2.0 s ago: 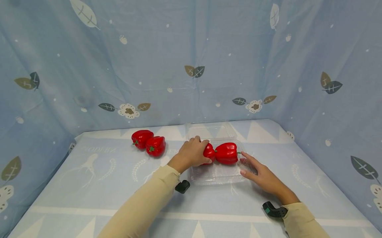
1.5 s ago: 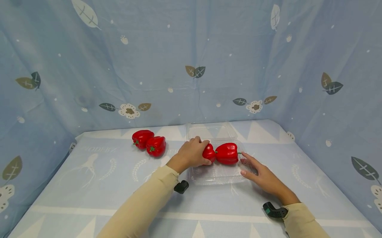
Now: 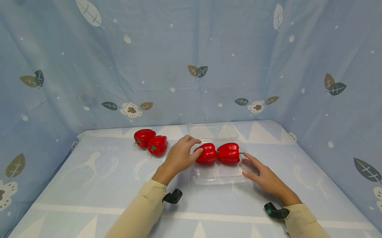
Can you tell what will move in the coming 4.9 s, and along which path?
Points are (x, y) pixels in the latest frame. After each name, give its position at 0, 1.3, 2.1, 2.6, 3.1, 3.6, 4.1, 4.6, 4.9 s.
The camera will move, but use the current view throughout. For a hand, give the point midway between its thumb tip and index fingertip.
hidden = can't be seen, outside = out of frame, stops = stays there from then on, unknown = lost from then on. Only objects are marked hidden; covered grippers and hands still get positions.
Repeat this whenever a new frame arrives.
left hand: (200, 148) (168, 148) (155, 145) (156, 145) (157, 146) (156, 146) (158, 145) (161, 143) (161, 143)

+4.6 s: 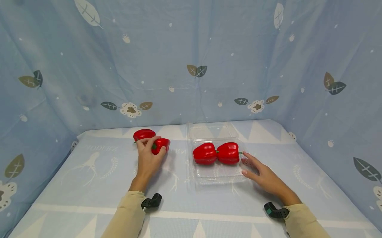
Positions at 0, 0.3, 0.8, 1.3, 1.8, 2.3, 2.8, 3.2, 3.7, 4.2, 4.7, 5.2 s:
red bell pepper: (161, 146) (161, 146) (165, 145) (170, 145) (171, 143) (172, 142) (175, 142) (179, 142) (184, 144) (194, 146) (200, 148) (204, 149)
left hand: (161, 143) (161, 143) (166, 143) (170, 144) (170, 142) (172, 141) (174, 141) (178, 142) (184, 144) (194, 145) (203, 148) (207, 148)

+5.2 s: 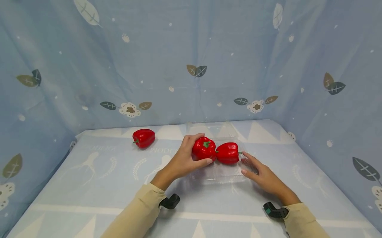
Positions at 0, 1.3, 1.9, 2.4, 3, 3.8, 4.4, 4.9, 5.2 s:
red bell pepper: (204, 149) (221, 159) (224, 161) (227, 164) (228, 165) stops
left hand: (206, 148) (219, 158) (223, 161) (227, 163) stops

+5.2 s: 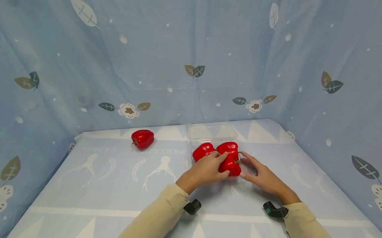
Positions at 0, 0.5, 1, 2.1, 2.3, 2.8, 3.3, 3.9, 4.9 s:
left hand: (227, 164) (230, 164) (231, 163) (235, 162) (235, 163) (235, 163) (231, 164) (211, 154) (164, 140)

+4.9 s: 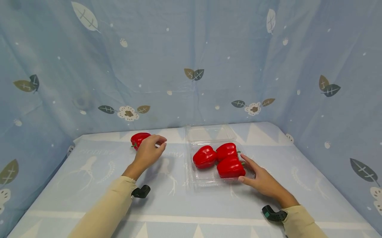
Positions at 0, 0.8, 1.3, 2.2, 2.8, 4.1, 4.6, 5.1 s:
red bell pepper: (141, 140) (141, 140) (142, 142) (142, 141) (147, 135) (158, 136) (162, 139) (166, 140)
left hand: (164, 142) (136, 132) (138, 136) (138, 139) (144, 133) (156, 136) (162, 138) (166, 137)

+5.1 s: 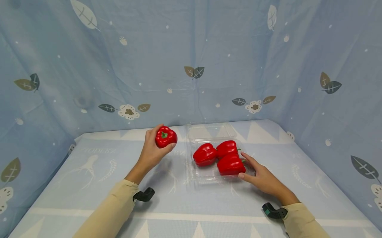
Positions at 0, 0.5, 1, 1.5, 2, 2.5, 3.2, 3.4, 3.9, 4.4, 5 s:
red bell pepper: (166, 138) (168, 140) (174, 144) (177, 143) (180, 143) (183, 144) (188, 148) (189, 148) (193, 150) (200, 153) (205, 156)
left hand: (166, 135) (168, 136) (175, 137) (175, 137) (179, 139) (183, 141) (190, 143) (191, 144) (196, 146) (203, 150) (209, 157)

